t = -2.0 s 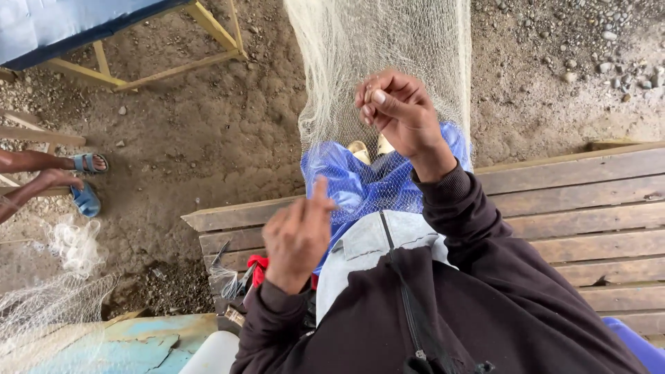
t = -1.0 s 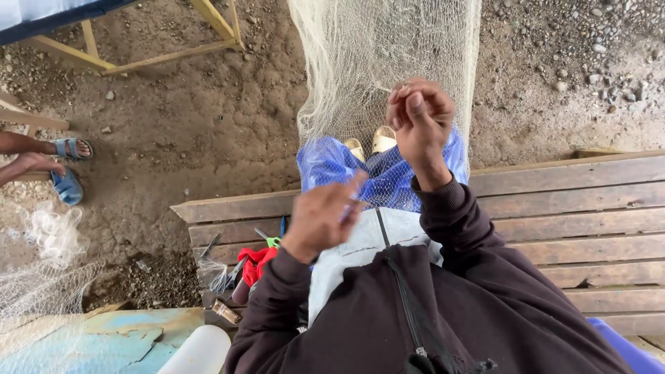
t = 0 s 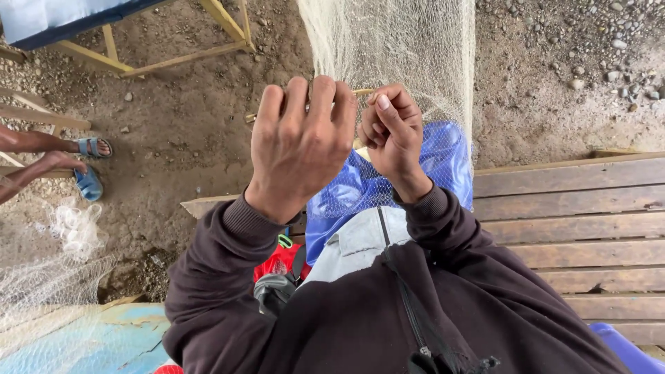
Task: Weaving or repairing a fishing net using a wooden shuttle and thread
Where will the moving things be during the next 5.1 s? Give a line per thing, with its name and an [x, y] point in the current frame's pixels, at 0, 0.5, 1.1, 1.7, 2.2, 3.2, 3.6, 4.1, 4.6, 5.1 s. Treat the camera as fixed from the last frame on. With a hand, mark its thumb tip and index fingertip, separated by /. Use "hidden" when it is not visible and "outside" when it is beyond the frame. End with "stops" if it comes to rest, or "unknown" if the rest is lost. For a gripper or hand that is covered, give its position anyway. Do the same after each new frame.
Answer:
wooden netting shuttle: [310, 104] [361, 90] [334, 86] [375, 258] [342, 210] [332, 144] [326, 103] [375, 86] [322, 106] [367, 151]
left hand: [332, 91]/[331, 90] [389, 86]/[391, 74] [371, 87]/[362, 88] [415, 260]/[430, 253] [355, 206]/[375, 184] [291, 113]/[297, 109] [365, 101]/[348, 77] [408, 87]/[398, 79] [335, 109]/[352, 102] [392, 185]/[393, 133]
right hand: [380, 98]/[371, 104] [376, 104]/[370, 105] [402, 86]/[396, 91] [393, 71]/[385, 75] [367, 102]/[359, 107] [400, 98]/[392, 100] [397, 103]/[388, 110] [378, 101]/[378, 116] [393, 83]/[385, 89] [393, 91]/[387, 94]

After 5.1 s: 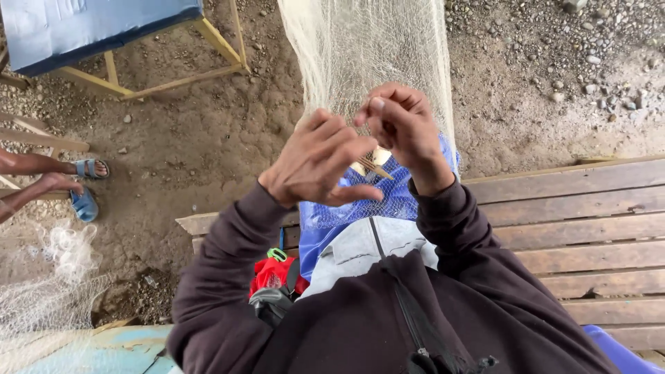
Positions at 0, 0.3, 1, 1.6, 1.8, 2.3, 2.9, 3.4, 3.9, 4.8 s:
wooden netting shuttle: [351, 153] [232, 181] [338, 237] [303, 160] [287, 125] [317, 115] [361, 169] [325, 117] [349, 151] [320, 240]
white mesh fishing net: [376, 90] [372, 92] [359, 102] [358, 102] [359, 103] [367, 101] [371, 97] [371, 100] stops
left hand: [375, 184]/[374, 136] [274, 172]/[323, 129] [354, 229]/[369, 210] [254, 144]/[264, 115] [314, 127]/[309, 116] [345, 111]/[341, 103] [368, 173]/[388, 172] [363, 120]/[354, 124] [380, 167]/[377, 167] [335, 220]/[351, 204]
right hand: [375, 99]/[370, 102] [377, 90]/[370, 92] [351, 124]/[350, 120] [394, 102]/[383, 107] [385, 108]/[373, 112] [383, 107]/[370, 110] [366, 85]/[356, 89] [368, 101]/[361, 102] [360, 112]/[350, 110] [355, 105]/[353, 109]

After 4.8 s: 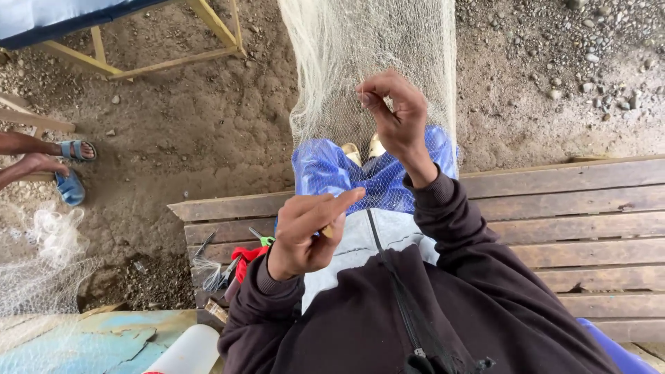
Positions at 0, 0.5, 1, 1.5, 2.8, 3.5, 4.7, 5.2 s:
wooden netting shuttle: [326, 229] [361, 242] [337, 241] [278, 180] [282, 175] [395, 205] [400, 196] [318, 168]
left hand: [341, 208]/[359, 192] [367, 229]/[401, 221] [353, 243]/[373, 217] [282, 168]/[315, 147] [312, 169]/[297, 137] [415, 208]/[429, 178] [418, 197]/[435, 167] [302, 157]/[314, 154]
right hand: [363, 91]/[361, 95] [368, 98]/[362, 103] [353, 122]/[360, 116] [334, 113]/[333, 109] [345, 99]/[336, 102] [394, 102]/[385, 99] [386, 95]/[370, 105] [389, 86]/[384, 93]

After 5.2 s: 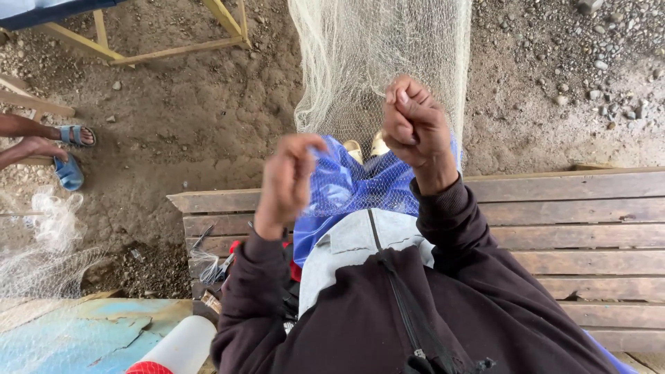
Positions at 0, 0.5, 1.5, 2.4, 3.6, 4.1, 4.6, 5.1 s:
wooden netting shuttle: [325, 171] [250, 141] hidden [302, 91] [323, 89] [363, 82] [332, 120] [346, 165]
white mesh fishing net: [382, 88] [391, 81] [384, 72] [385, 87] [396, 86] [393, 84] stops
left hand: [310, 160]/[322, 156] [264, 150]/[268, 153] [271, 149]/[281, 163] [320, 83]/[318, 90] [365, 79]/[350, 63] [387, 105]/[383, 96] [336, 110]/[344, 110] [393, 193]/[392, 143]
right hand: [402, 91]/[396, 98] [425, 76]/[418, 88] [425, 77]/[418, 86] [365, 96]/[355, 104] [360, 98]/[355, 108] [379, 105]/[367, 98] [392, 85]/[388, 96] [395, 84]/[393, 94]

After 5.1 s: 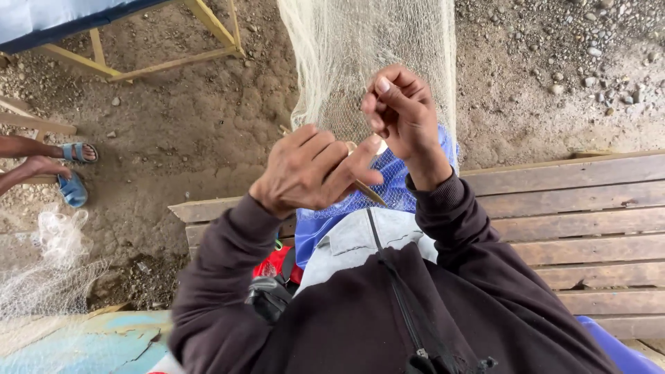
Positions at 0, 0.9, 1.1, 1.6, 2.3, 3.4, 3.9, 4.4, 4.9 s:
wooden netting shuttle: [335, 166] [344, 244] [355, 246] [367, 252] [376, 254] [286, 105] [288, 105] [381, 172] [302, 85]
white mesh fishing net: [375, 88] [354, 89] [357, 89] [352, 92] [355, 94] [367, 94] [373, 91] [377, 88] [381, 89]
left hand: [384, 190]/[378, 141] [348, 235]/[365, 224] [364, 240]/[379, 229] [371, 244]/[389, 234] [377, 245]/[397, 235] [319, 93]/[317, 95] [317, 81]/[304, 110] [395, 155]/[390, 149] [342, 88]/[328, 92]
right hand: [379, 83]/[378, 93] [374, 85]/[373, 92] [377, 86]/[377, 91] [380, 96]/[376, 98] [395, 97]/[387, 88] [363, 99]/[358, 107] [335, 99]/[332, 109] [353, 97]/[348, 93] [371, 88]/[369, 96]

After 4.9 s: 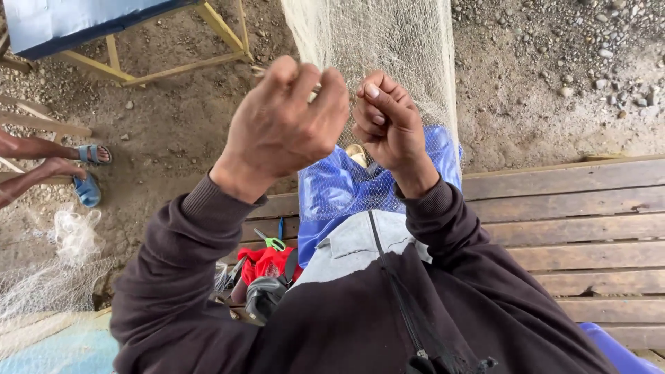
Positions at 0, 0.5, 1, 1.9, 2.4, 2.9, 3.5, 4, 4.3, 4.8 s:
wooden netting shuttle: [299, 84] [347, 186] [274, 214] [355, 247] [325, 203] [277, 135] [323, 100] [365, 178] [310, 102] [316, 92]
white mesh fishing net: [378, 88] [375, 84] [356, 90] [358, 94] [359, 93] [358, 95] [366, 89] [374, 87] stops
left hand: [338, 87]/[325, 92] [370, 182]/[368, 176] [286, 210]/[289, 186] [363, 242]/[377, 232] [355, 236]/[369, 224] [286, 135]/[293, 120] [343, 100]/[340, 91] [366, 161]/[383, 157] [345, 91]/[334, 93] [326, 91]/[326, 88]
right hand: [369, 88]/[367, 96] [372, 79]/[372, 87] [367, 77]/[366, 83] [370, 105]/[367, 94] [383, 94]/[377, 91] [382, 91]/[373, 93] [370, 100]/[364, 106] [363, 79]/[358, 83] [375, 78]/[375, 84] [385, 79]/[385, 82]

